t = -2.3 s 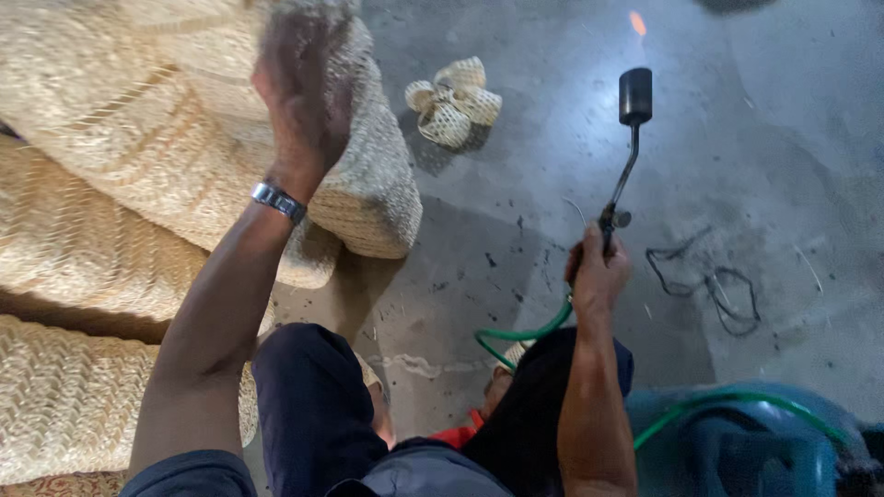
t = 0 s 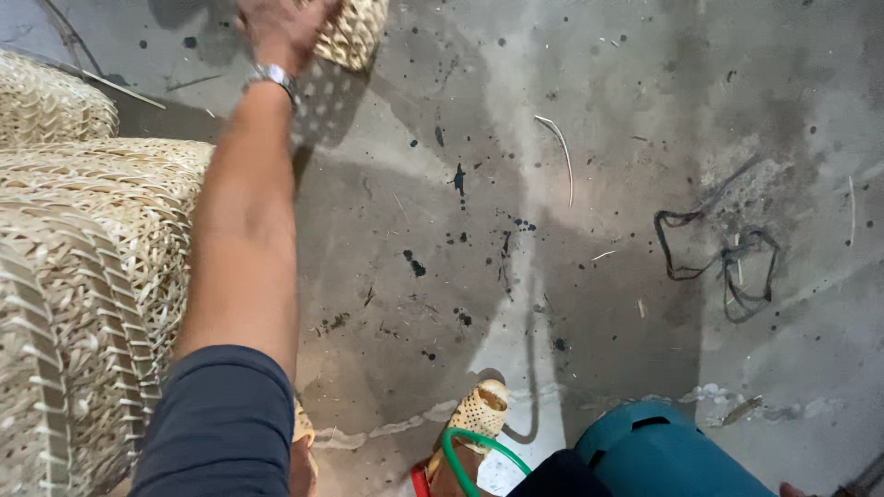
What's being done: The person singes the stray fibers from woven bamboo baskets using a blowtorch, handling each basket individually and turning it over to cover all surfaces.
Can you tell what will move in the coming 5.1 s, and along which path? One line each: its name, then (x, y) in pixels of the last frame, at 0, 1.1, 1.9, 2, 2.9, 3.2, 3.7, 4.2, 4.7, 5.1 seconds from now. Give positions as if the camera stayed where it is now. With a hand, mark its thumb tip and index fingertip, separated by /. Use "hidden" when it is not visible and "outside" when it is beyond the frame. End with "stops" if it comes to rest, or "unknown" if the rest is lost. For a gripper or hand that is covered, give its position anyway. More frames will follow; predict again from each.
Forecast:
gas blowtorch with green hose: hidden outside outside outside outside outside (856, 491) outside outside outside
right hand: (728, 442)/(723, 436) outside outside outside outside outside outside outside outside outside

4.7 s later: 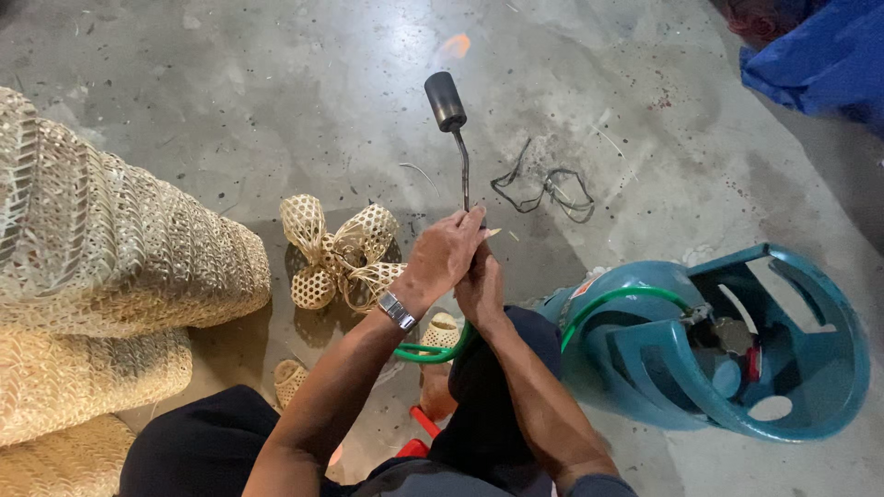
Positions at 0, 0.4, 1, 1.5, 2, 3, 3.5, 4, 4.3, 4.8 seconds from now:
gas blowtorch with green hose: (466, 188) (469, 187) (469, 187) (480, 190) (447, 212) (415, 233) (380, 210) (311, 206) (302, 214) (340, 248)
left hand: (486, 234)/(480, 210) (487, 234)/(482, 208) (487, 235)/(484, 207) (467, 263)/(466, 220) (296, 321)/(284, 294) (268, 310)/(251, 279) (269, 314)/(252, 285) (276, 317)/(253, 296) stops
right hand: (456, 256)/(461, 243) (456, 254)/(464, 240) (455, 252)/(460, 243) (468, 251)/(468, 249) (454, 245)/(463, 254) (420, 248)/(436, 261) (389, 227)/(405, 235) (326, 220)/(344, 223) (320, 227)/(336, 229) (356, 262)/(373, 265)

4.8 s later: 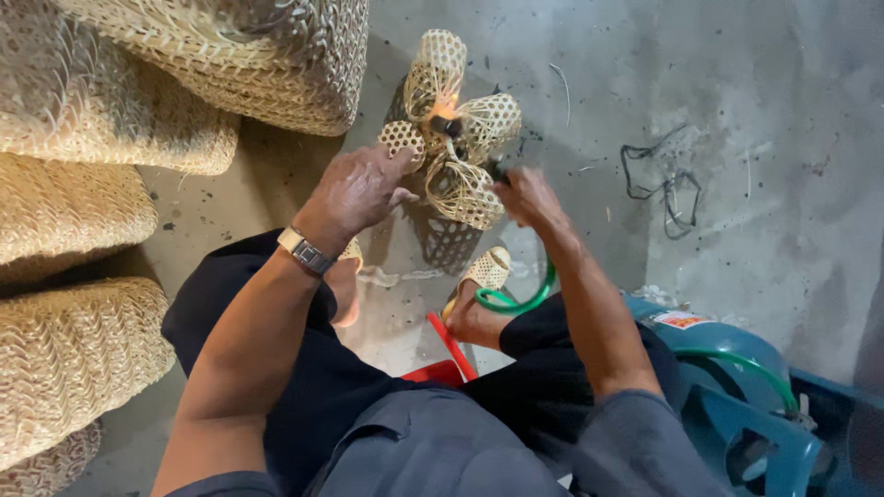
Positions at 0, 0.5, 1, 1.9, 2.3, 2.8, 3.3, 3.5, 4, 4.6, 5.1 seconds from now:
gas blowtorch with green hose: (482, 157) (493, 189) (516, 235) (668, 179) (686, 170) (484, 205) (443, 191) (463, 206) (429, 196) (432, 220) (430, 194)
left hand: (409, 195)/(401, 162) (405, 198)/(395, 161) (405, 203)/(396, 169) (414, 213)/(419, 208) (418, 209)/(420, 202) (443, 266)/(442, 243) (449, 288)/(452, 276) (418, 281)/(423, 260) (406, 264)/(398, 238) (367, 229)/(350, 189) (382, 240)/(365, 196)
right hand: (491, 183)/(501, 195) (499, 226)/(510, 235) (513, 269)/(520, 276) (644, 225)/(637, 246) (663, 218)/(652, 234) (508, 238)/(516, 236) (448, 214)/(467, 215) (468, 228)/(479, 238) (436, 218)/(446, 225) (446, 241)/(459, 252) (438, 215)/(442, 217)

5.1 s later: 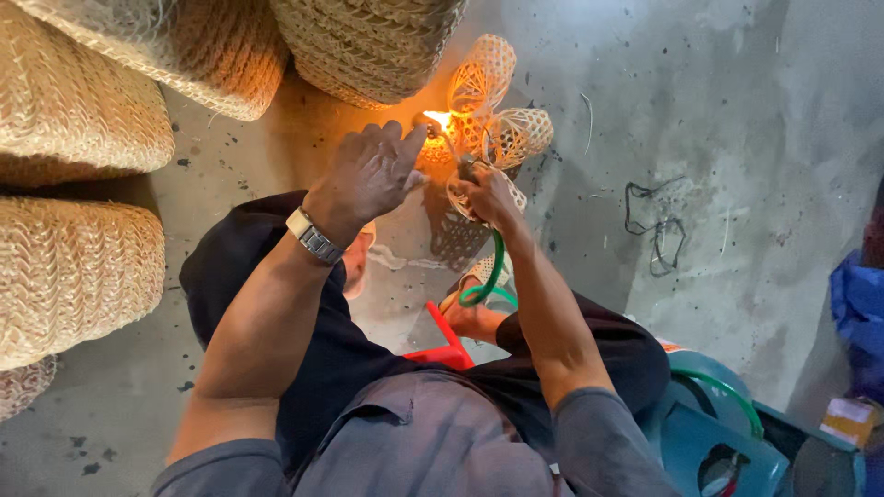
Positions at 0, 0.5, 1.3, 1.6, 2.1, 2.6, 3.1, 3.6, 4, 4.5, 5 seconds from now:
gas blowtorch with green hose: (457, 156) (493, 207) (535, 184) (560, 193) (502, 167) (601, 172) (725, 159) (744, 174) (789, 204) (775, 206) (746, 186)
bunch of small woven bamboo baskets: (475, 131) (475, 131) (475, 131) (475, 131) (475, 131) (475, 131) (475, 131) (475, 108) (566, 167) (470, 120) (395, 128)
left hand: (422, 181)/(418, 132) (423, 180)/(417, 139) (435, 191)/(432, 147) (432, 189)/(437, 138) (435, 186)/(436, 146) (424, 186)/(423, 163) (430, 215)/(439, 176) (461, 200)/(465, 183) (561, 185)/(552, 179) (382, 124)/(398, 130) (325, 163)/(339, 173)
right hand: (461, 179)/(463, 183) (487, 225)/(489, 240) (524, 202)/(525, 222) (553, 207)/(550, 225) (503, 196)/(505, 210) (591, 212)/(587, 229) (691, 193)/(679, 206) (707, 205)/(695, 214) (745, 223)/(728, 230) (739, 224)/(723, 232) (710, 214)/(698, 227)

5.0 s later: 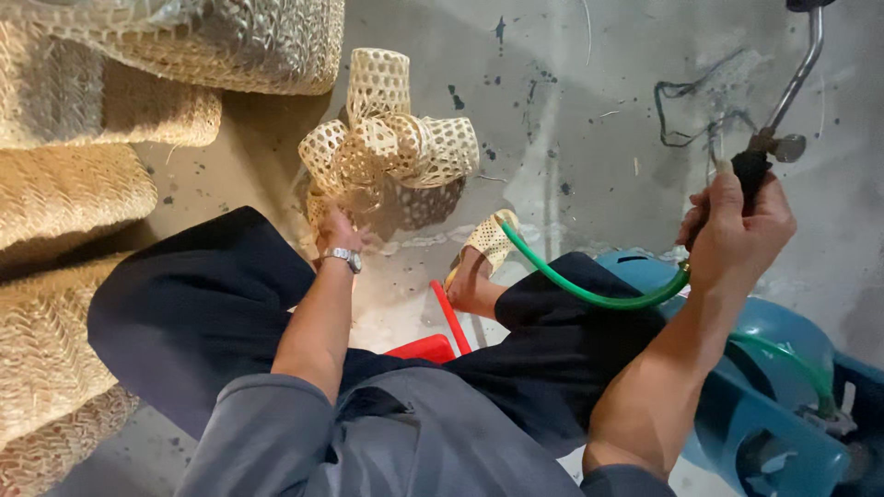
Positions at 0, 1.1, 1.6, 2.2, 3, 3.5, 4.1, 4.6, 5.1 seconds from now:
gas blowtorch with green hose: (775, 117) (568, 171) (446, 199) (414, 203) (451, 150) (394, 191) (417, 166) (495, 195) (521, 212)
bunch of small woven bamboo baskets: (384, 135) (378, 176) stops
left hand: (325, 190)/(344, 194) (396, 255)/(406, 225) (283, 174)/(248, 120) (296, 175)/(263, 131) (305, 179)/(281, 135) (309, 185)/(279, 134) (311, 187)/(286, 151) (303, 191)/(282, 162) (299, 185)/(286, 156)
right hand: (727, 166)/(716, 185) (570, 221)/(569, 225) (457, 239)/(477, 246) (429, 230)/(449, 238) (455, 173)/(466, 188) (411, 213)/(424, 223) (433, 192)/(445, 207) (499, 218)/(510, 239) (523, 236)/(533, 258)

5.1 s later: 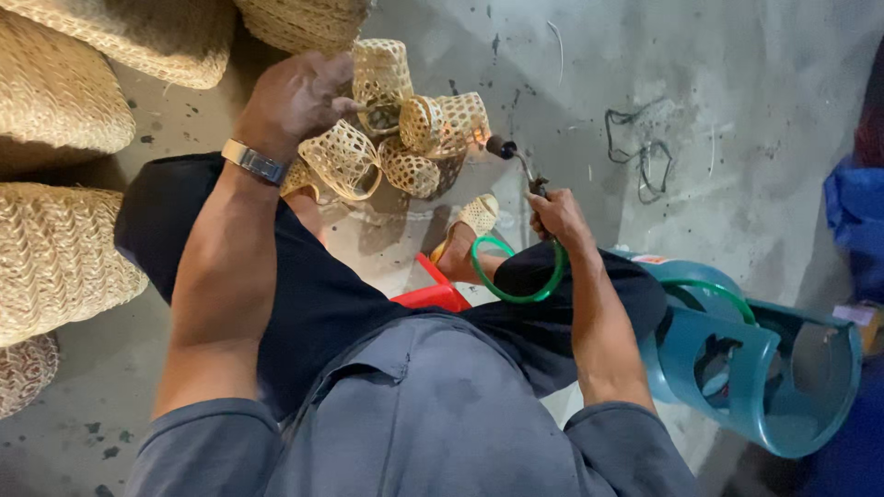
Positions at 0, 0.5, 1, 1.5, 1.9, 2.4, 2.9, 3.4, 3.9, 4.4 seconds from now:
gas blowtorch with green hose: (528, 174) (503, 140) (488, 175) (451, 211) (508, 177) (425, 176) (409, 164) (485, 140) (632, 138) (481, 158)
left hand: (353, 105)/(346, 74) (355, 110)/(345, 57) (347, 111)/(327, 67) (339, 112)/(316, 77) (339, 118)/(317, 75) (318, 133)/(302, 120) (317, 188)/(324, 195) (343, 189)/(371, 193) (376, 185)/(373, 188) (356, 182)/(353, 185)
right hand: (527, 195)/(533, 216) (508, 162)/(515, 183) (487, 200)/(500, 219) (462, 233)/(477, 240) (511, 200)/(520, 216) (442, 194)/(452, 194) (436, 193)/(445, 198) (501, 181)/(506, 200) (619, 183)/(613, 196) (501, 196)/(503, 211)

